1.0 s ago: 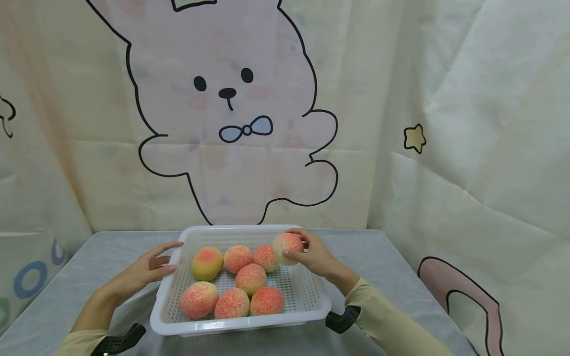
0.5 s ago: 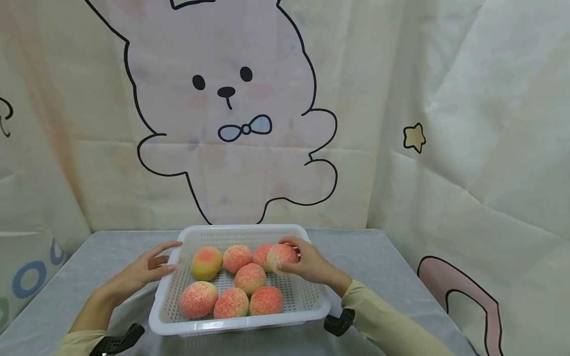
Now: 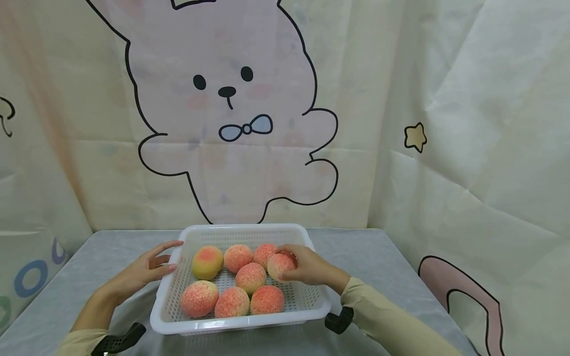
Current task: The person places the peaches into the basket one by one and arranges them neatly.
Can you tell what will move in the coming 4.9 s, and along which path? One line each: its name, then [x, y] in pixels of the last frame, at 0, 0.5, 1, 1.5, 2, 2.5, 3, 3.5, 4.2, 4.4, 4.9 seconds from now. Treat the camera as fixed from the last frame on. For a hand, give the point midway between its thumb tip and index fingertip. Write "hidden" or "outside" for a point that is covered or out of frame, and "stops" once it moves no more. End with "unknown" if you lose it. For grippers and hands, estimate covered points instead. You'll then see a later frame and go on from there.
right hand: [278, 266] [279, 274] [280, 278] [281, 279] [281, 279] [280, 274] [280, 263] [284, 250] [296, 237] [301, 236] [311, 231]

